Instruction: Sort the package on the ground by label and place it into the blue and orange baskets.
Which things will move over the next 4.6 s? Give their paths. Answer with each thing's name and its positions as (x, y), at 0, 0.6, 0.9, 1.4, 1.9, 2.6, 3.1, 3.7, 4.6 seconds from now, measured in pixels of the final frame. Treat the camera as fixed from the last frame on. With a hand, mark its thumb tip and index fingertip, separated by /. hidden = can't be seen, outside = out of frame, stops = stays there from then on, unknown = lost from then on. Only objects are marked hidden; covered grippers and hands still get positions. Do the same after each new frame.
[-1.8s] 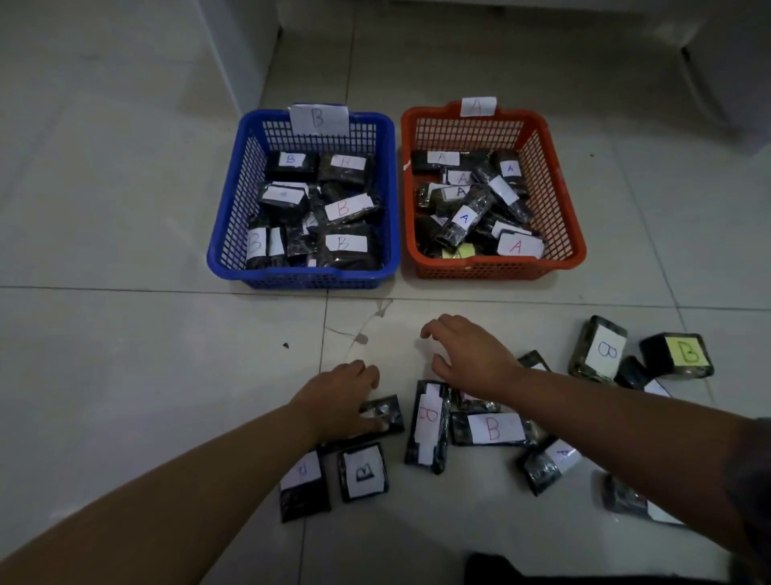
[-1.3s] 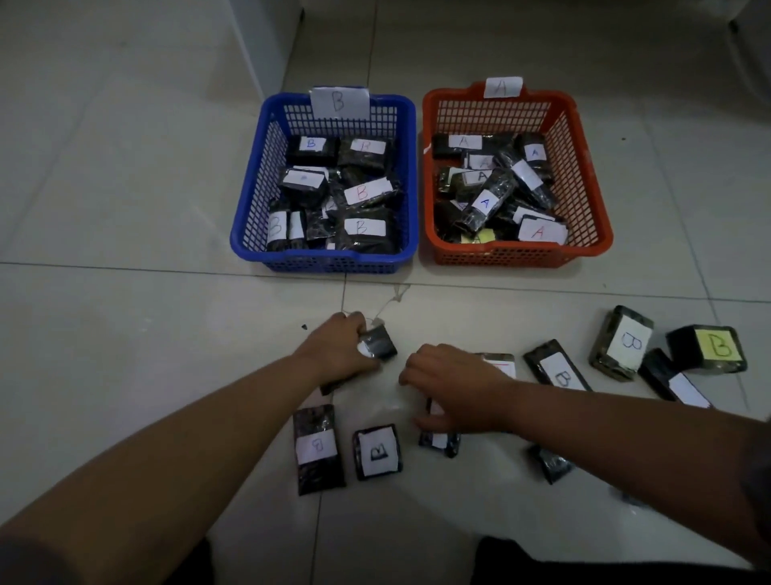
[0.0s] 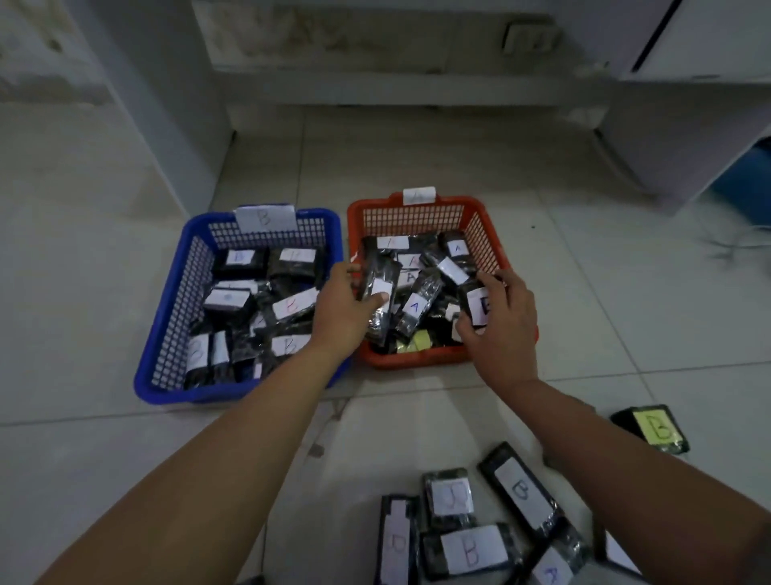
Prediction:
slim black package, blue A label: (379, 296) (390, 271) (381, 282) (377, 282) stops
small square package, bold black B label: (478, 305) (442, 286) (441, 288) (317, 298) (222, 342) (238, 344) stops
flat black package, blue B label: outside outside outside outside outside outside outside (300, 474) (221, 341)
long black package, notched red B label: (396, 540) (396, 540) (396, 540) (396, 540) (396, 540) (396, 540) (396, 540) (397, 552) (315, 364)
left hand: (387, 291)/(365, 266) (395, 274)/(383, 257) (393, 307)/(382, 267) (237, 372)/(250, 335) (181, 385)/(174, 324) (182, 425)/(210, 393) outside (291, 519)/(294, 453) (248, 366)/(211, 321)
right hand: (461, 315)/(483, 278) (428, 298)/(447, 260) (429, 299)/(448, 261) (292, 313)/(316, 271) (211, 365)/(223, 335) (287, 427)/(268, 401) (394, 468)/(370, 433) (376, 535)/(395, 486) (311, 396)/(319, 333)

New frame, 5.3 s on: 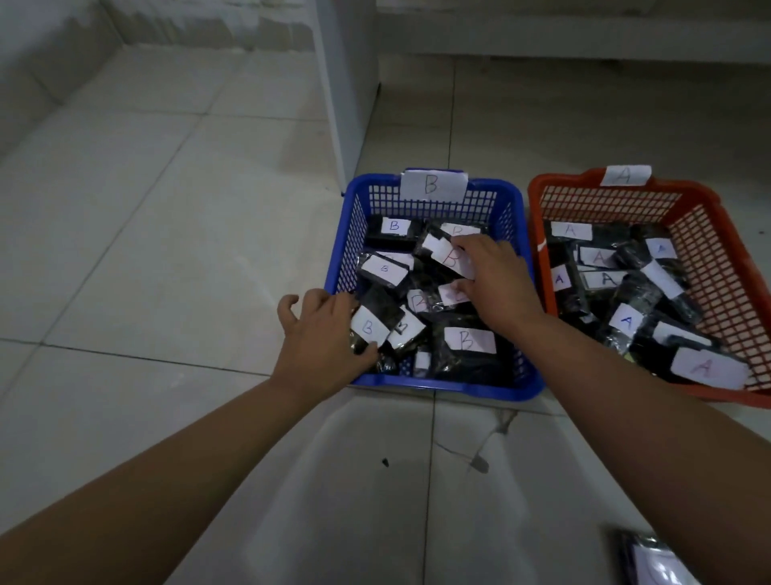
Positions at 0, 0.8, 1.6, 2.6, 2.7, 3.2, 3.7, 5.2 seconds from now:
small shiny package, red B label: (657, 562) (657, 562) (657, 562) (676, 492) (674, 433) (389, 284) (365, 314) (407, 356)
long black package, black B label: outside outside outside outside outside (653, 354) (459, 304) (470, 291)
left hand: (376, 343)/(353, 313) (369, 334)/(366, 307) (652, 493)/(678, 466) (659, 520)/(686, 465) (667, 469)/(686, 406) (409, 317)/(385, 256) (379, 342)/(365, 288) outside/(711, 574)
right hand: (454, 282)/(454, 240) (455, 278)/(441, 262) (738, 468)/(718, 439) outside/(739, 517) (731, 575)/(736, 496) (581, 359)/(596, 281) (464, 324)/(460, 274) outside

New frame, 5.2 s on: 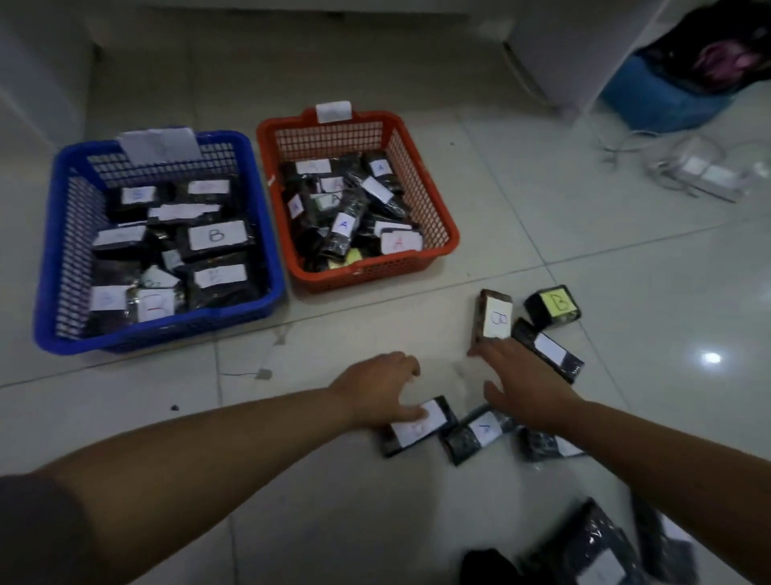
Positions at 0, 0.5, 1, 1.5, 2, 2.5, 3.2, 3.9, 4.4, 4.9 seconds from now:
long black package, red B label: (418, 423) (416, 382) (265, 218) (177, 274) (169, 271) stops
shiny black package, blue A label: (481, 431) (478, 431) (379, 274) (312, 210) (322, 223) (331, 236) stops
thick package, pale green B label: (494, 317) (494, 317) (494, 317) (494, 317) (494, 317) (494, 317) (494, 317) (501, 322) (474, 323) (232, 219)
black package, yellow B label: (553, 306) (553, 306) (553, 306) (553, 306) (553, 306) (553, 306) (553, 306) (555, 302) (547, 264) (364, 126)
left hand: (426, 412)/(417, 372) (411, 401)/(421, 368) (266, 242)/(250, 201) (175, 295)/(174, 261) (286, 258)/(281, 223) (290, 266)/(287, 227) (440, 295)/(449, 282) (504, 351)/(522, 287) (484, 315)/(479, 296) (213, 217)/(222, 195)
right hand: (487, 388)/(472, 356) (491, 455)/(471, 411) (387, 289)/(380, 247) (329, 216)/(307, 179) (335, 214)/(300, 204) (319, 259)/(301, 197) (543, 316)/(533, 303) (540, 308)/(572, 282) (527, 273)/(565, 238) (350, 142)/(364, 88)

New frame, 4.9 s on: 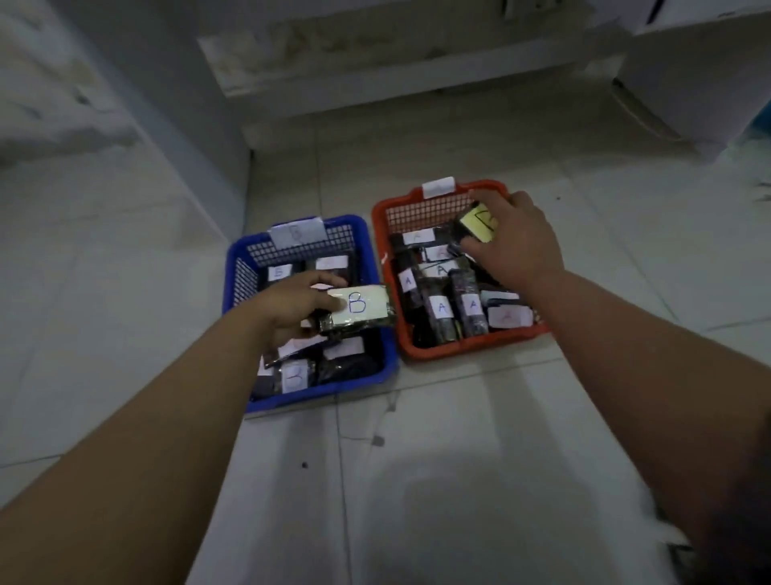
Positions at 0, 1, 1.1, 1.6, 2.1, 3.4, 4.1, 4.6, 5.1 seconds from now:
thick package, pale green B label: (357, 305) (273, 324) stops
black package, yellow B label: (477, 223) (346, 333) (348, 331) (350, 333) (357, 308) (349, 269) stops
long black package, faint blue B label: (690, 441) (690, 441) (690, 441) (690, 441) (690, 441) (690, 441) (702, 444) (654, 381) (521, 290)
flat package, large red A label: (695, 506) (695, 506) (695, 506) (695, 506) (695, 506) (695, 506) (694, 495) (519, 256) (426, 237)
left hand: (344, 308)/(351, 289) (261, 325)/(260, 314) (261, 328)/(255, 318) (327, 297)/(325, 279) (364, 336)/(357, 290) (613, 409)/(635, 387) (687, 513)/(693, 472) (521, 282)/(509, 237) (425, 251)/(418, 216)
right hand: (462, 236)/(475, 187) (330, 346)/(345, 309) (335, 339)/(347, 305) (387, 314)/(390, 289) (464, 298)/(461, 283) (741, 459)/(748, 422) (715, 456)/(726, 418) (644, 402)/(648, 367) (521, 312)/(506, 273)

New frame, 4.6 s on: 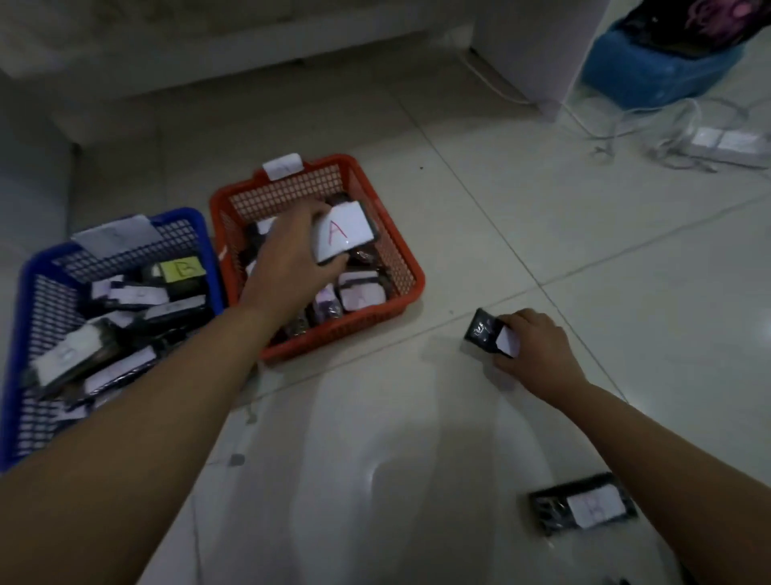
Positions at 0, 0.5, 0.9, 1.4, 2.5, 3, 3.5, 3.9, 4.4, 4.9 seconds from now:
long black package, faint blue B label: (501, 338) (357, 270) (305, 257) (173, 254) (182, 352) stops
flat package, large red A label: (342, 230) (263, 221) (268, 225) hidden (239, 226) stops
glossy black package, red B label: (584, 504) (584, 504) (584, 504) (584, 504) (584, 504) (584, 504) (586, 504) (579, 496) (369, 287) (62, 292)
long thick black package, red A label: outside outside outside outside outside outside outside (711, 581) (556, 354) (258, 235)
left hand: (347, 258)/(327, 210) (267, 238)/(253, 200) (275, 236)/(270, 200) (154, 281)/(163, 250) (159, 369)/(167, 320) (294, 349)/(308, 325) (587, 504)/(589, 460) (566, 518)/(562, 480) (367, 325)/(355, 284) (82, 322)/(59, 301)
right hand: (497, 359)/(500, 324) (361, 290)/(337, 251) (307, 275)/(285, 229) (192, 273)/(158, 192) (187, 411)/(180, 313) (386, 320)/(379, 306) (688, 546)/(679, 513) outside (538, 379)/(568, 330) (246, 261)/(264, 204)

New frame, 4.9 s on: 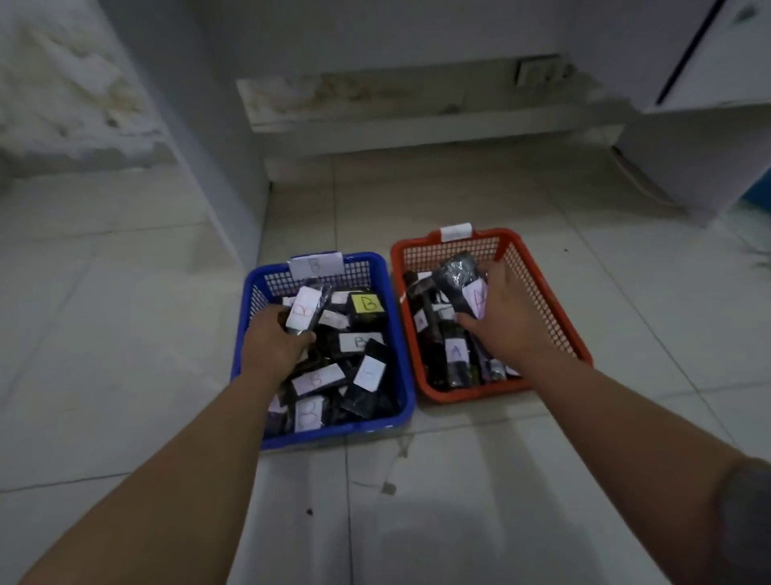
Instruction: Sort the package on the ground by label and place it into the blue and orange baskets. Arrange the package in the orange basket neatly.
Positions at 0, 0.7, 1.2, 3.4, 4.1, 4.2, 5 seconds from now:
glossy black package, red B label: (306, 309) (278, 302) (295, 306) (289, 310) (289, 310) (289, 310) hidden
long thick black package, red A label: (470, 296) (424, 318) (435, 325) (447, 337) stops
large black pouch, blue A label: hidden hidden hidden outside (510, 306) (481, 292) (428, 207)
left hand: (314, 335)/(298, 314) (273, 322)/(270, 307) (279, 323)/(277, 290) (666, 573)/(660, 511) (497, 308)/(497, 282) (474, 291)/(473, 269) (409, 233)/(389, 191)
right hand: (456, 315)/(480, 271) (416, 334)/(446, 300) (420, 338)/(451, 316) outside (526, 301)/(515, 283) (499, 286)/(492, 272) (455, 213)/(452, 212)

